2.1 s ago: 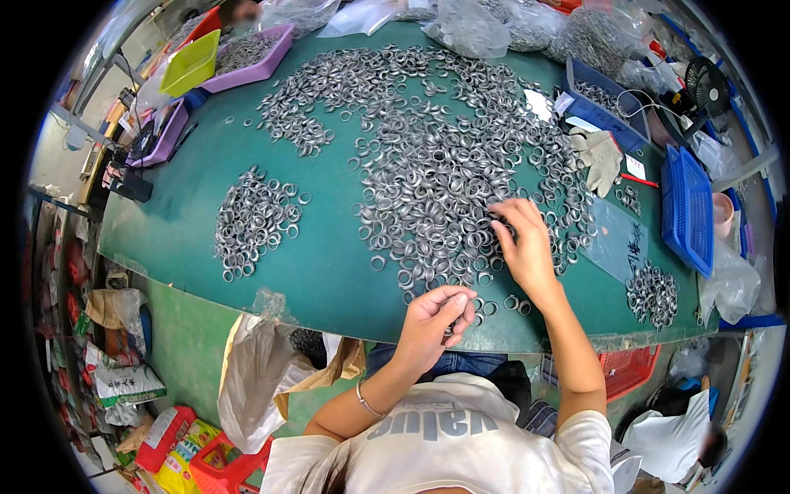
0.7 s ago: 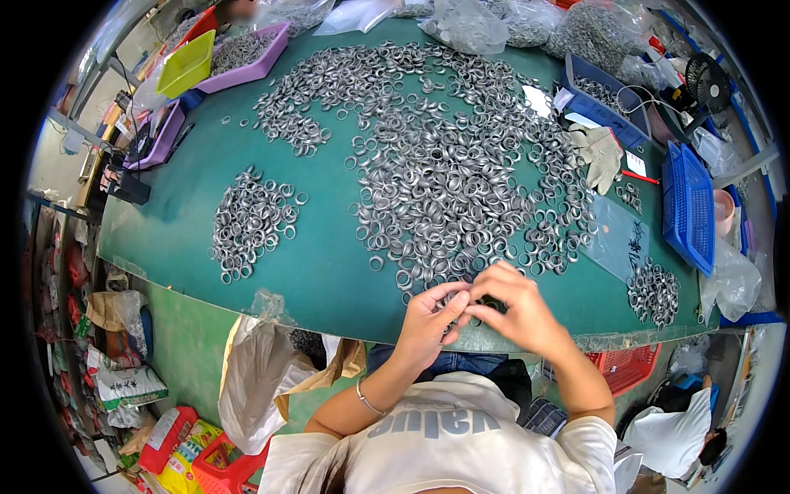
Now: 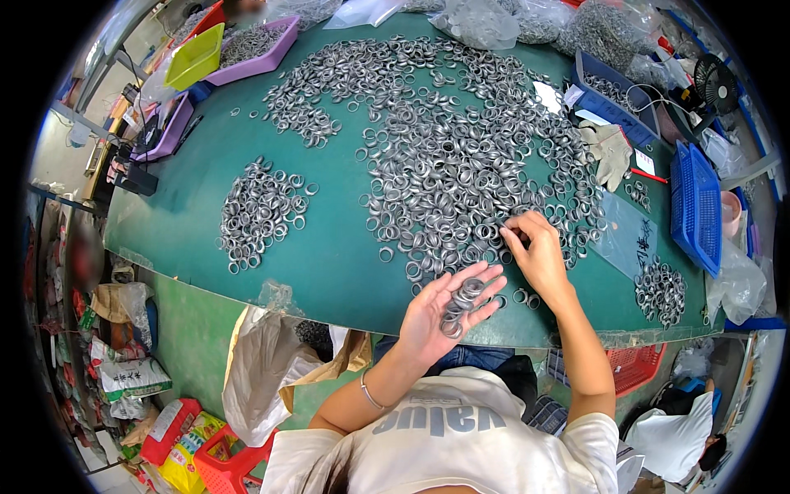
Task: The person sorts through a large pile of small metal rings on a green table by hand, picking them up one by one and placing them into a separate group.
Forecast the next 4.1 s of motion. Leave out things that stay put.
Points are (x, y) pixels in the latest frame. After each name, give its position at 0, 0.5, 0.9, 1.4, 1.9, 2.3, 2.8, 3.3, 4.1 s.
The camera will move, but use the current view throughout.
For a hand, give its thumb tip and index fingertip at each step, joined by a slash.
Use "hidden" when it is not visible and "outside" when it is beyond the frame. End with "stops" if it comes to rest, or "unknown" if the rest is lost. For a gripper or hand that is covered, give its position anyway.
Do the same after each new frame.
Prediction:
bunch of metal rings: (460, 306) (462, 308) (460, 317) (459, 319) stops
left hand: (448, 273)/(485, 263) (447, 284)/(483, 266) (442, 285)/(482, 274) (445, 289)/(485, 278) (452, 302)/(485, 279) (463, 312)/(492, 284) (464, 311)/(492, 286) (461, 306)/(493, 281) (451, 306)/(488, 279)
right hand: (506, 232)/(510, 229) (495, 288)/(492, 262) (489, 308)/(478, 289) (485, 315)/(476, 289) (485, 318)/(472, 297) (484, 313)/(472, 296) (488, 304)/(474, 292) (482, 316)/(474, 294) (472, 337)/(470, 298)

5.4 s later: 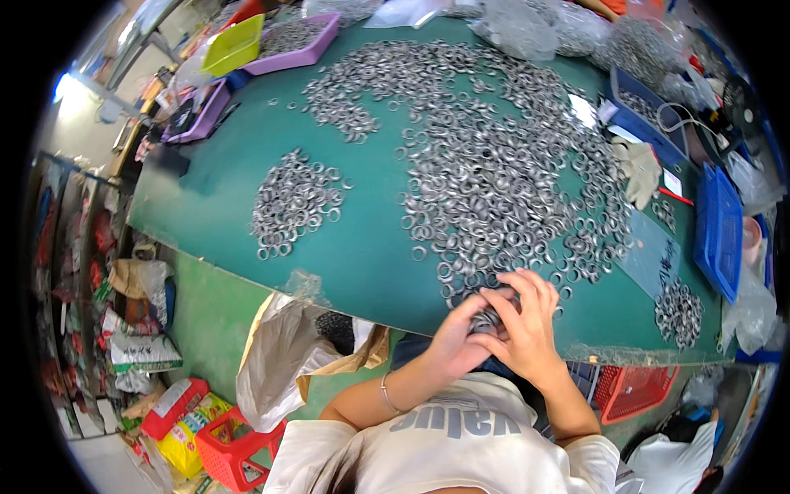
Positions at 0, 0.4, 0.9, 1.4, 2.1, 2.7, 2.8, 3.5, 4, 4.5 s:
bunch of metal rings: (486, 317) (365, 239) hidden hidden hidden hidden hidden hidden hidden hidden
small metal ring: hidden hidden hidden hidden hidden hidden hidden (525, 278) (505, 311) (507, 318)
left hand: (484, 292)/(503, 291) (361, 215)/(369, 214) (327, 179)/(322, 174) (383, 274)/(382, 246) (490, 324)/(501, 307) (491, 328)/(502, 304) (499, 329)/(506, 302) (480, 316)/(498, 311) (504, 325)/(510, 299) (503, 329)/(513, 307)
right hand: (475, 339)/(486, 296) (481, 321)/(485, 298) (479, 310)/(488, 280) (512, 285)/(512, 273) (494, 331)/(492, 319) (523, 304)/(515, 308) (520, 312)/(507, 318) (532, 292)/(533, 281) (514, 324)/(516, 316) (518, 330)/(518, 322)

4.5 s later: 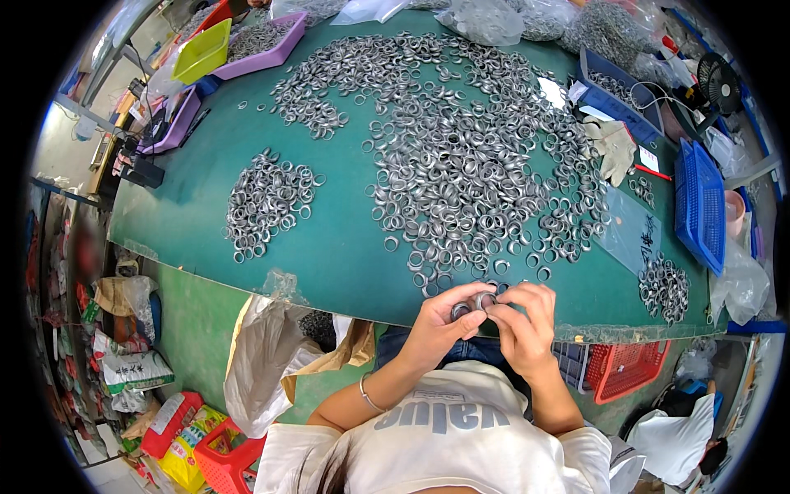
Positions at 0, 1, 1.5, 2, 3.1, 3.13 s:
small metal ring: (485, 301) (481, 315) (472, 329) hidden hidden hidden
small metal ring: hidden (507, 287) (512, 287) (484, 317) hidden hidden
small metal ring: hidden (491, 288) (491, 288) (491, 288) (492, 301) (489, 307)
left hand: (481, 313)/(490, 290) (472, 304)/(482, 315) (472, 314)/(485, 315) (477, 319)/(483, 307) (478, 319)/(483, 299) (480, 320)/(484, 300)
right hand: (497, 314)/(496, 305) (487, 325)/(490, 323) (513, 289)/(517, 280) (481, 325)/(481, 314) (495, 298)/(495, 296) (490, 306)/(489, 302)

